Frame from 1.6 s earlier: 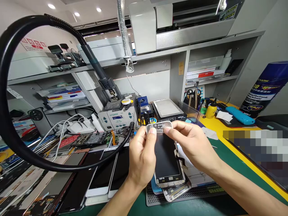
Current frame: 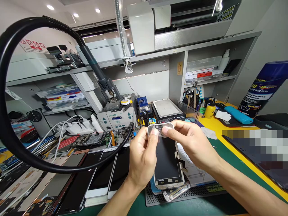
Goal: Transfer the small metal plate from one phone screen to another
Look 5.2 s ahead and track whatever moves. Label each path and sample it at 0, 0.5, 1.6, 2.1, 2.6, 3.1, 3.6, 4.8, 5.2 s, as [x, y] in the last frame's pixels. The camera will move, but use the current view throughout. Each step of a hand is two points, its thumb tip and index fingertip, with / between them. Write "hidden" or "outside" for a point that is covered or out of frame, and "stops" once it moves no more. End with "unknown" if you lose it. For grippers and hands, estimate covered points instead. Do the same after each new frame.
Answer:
left hand: [156, 130]/[156, 140] [155, 129]/[155, 141] [154, 127]/[153, 141] [154, 128]/[155, 140] [157, 130]/[159, 139] [160, 130]/[161, 137] [161, 132]/[160, 139] [161, 131]/[161, 136] [160, 136]/[159, 144]
right hand: [162, 127]/[166, 135] [162, 127]/[168, 136] [163, 129]/[171, 137] [163, 135]/[169, 137] [163, 139]/[168, 135] [164, 149]/[169, 137] [164, 144]/[165, 136] [163, 135]/[167, 135] [164, 135]/[165, 138]

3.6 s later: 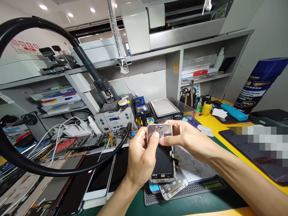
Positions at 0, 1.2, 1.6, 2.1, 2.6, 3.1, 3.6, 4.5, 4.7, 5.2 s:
phone screen with black backing: [162, 153] [162, 152] [163, 157] [161, 159] [160, 157] stops
small metal plate: [160, 133] [159, 129] [157, 132] [156, 133] [155, 132] stops
left hand: [157, 132]/[157, 138] [157, 131]/[158, 135] [156, 135]/[156, 144] [153, 139]/[152, 151] [153, 139]/[150, 153] [153, 139]/[148, 155] [152, 139]/[148, 154] [152, 139]/[149, 154] stops
right hand: [161, 143]/[162, 136] [158, 134]/[163, 135] [159, 135]/[160, 137] [157, 134]/[159, 140] [157, 133]/[157, 139] [158, 132]/[160, 141] [156, 133]/[155, 139] [155, 134]/[156, 141] stops

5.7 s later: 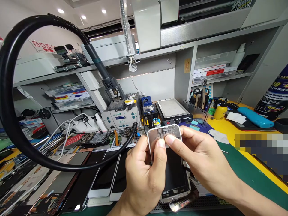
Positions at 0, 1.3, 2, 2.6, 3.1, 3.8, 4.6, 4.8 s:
left hand: [161, 143]/[155, 160] [163, 143]/[153, 160] [163, 144]/[153, 161] [163, 143]/[159, 155] [162, 142]/[159, 155] [160, 142]/[161, 154] [160, 141]/[157, 158] [159, 141]/[158, 157]
right hand: [165, 136]/[166, 145] [167, 136]/[171, 149] [168, 135]/[169, 147] [168, 137]/[165, 144] [167, 136]/[166, 146] [166, 136]/[166, 147] [165, 137]/[164, 147] [166, 137]/[167, 149]

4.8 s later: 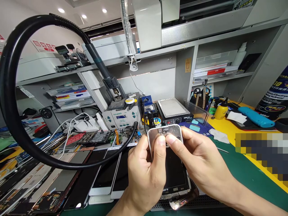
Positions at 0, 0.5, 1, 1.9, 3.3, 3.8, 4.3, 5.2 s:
phone screen with black backing: [170, 161] [169, 154] [173, 158] [174, 161] [174, 162] [171, 163] [172, 165] [170, 163]
left hand: [160, 140]/[159, 156] [167, 148]/[170, 145] [167, 144]/[170, 150] [164, 143]/[159, 158] [163, 143]/[162, 158] [160, 138]/[161, 156] [164, 143]/[164, 156] [160, 141]/[156, 163]
right hand: [166, 136]/[168, 148] [169, 136]/[167, 144] [168, 135]/[169, 144] [167, 134]/[169, 142] [172, 135]/[174, 145] [166, 136]/[170, 145] [168, 138]/[168, 142] [170, 135]/[163, 138]

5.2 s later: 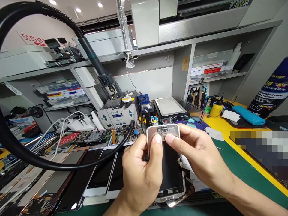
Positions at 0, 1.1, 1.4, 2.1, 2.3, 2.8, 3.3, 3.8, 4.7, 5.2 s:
left hand: [157, 139]/[153, 162] [157, 139]/[151, 164] [155, 138]/[150, 164] [152, 137]/[147, 164] [153, 136]/[147, 163] [151, 137]/[154, 161] [152, 135]/[146, 161] [157, 135]/[157, 157] [155, 138]/[157, 158] [156, 139]/[155, 159]
right hand: [167, 133]/[160, 136] [163, 138]/[162, 138] [163, 138]/[158, 137] [160, 138]/[157, 137] [160, 138]/[159, 140] [163, 133]/[159, 139] [163, 131]/[162, 142] [166, 131]/[167, 141] [168, 133]/[176, 147] [168, 132]/[177, 146]

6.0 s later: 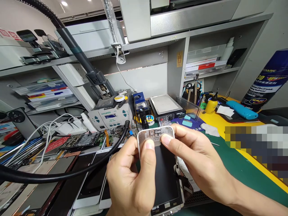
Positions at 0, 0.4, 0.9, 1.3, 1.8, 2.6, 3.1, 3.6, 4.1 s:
left hand: [149, 142]/[148, 165] [150, 142]/[151, 163] [149, 143]/[149, 165] [150, 143]/[145, 165] [150, 143]/[155, 160] [148, 143]/[151, 165] [147, 143]/[151, 161] [146, 143]/[144, 168] [150, 143]/[144, 168]

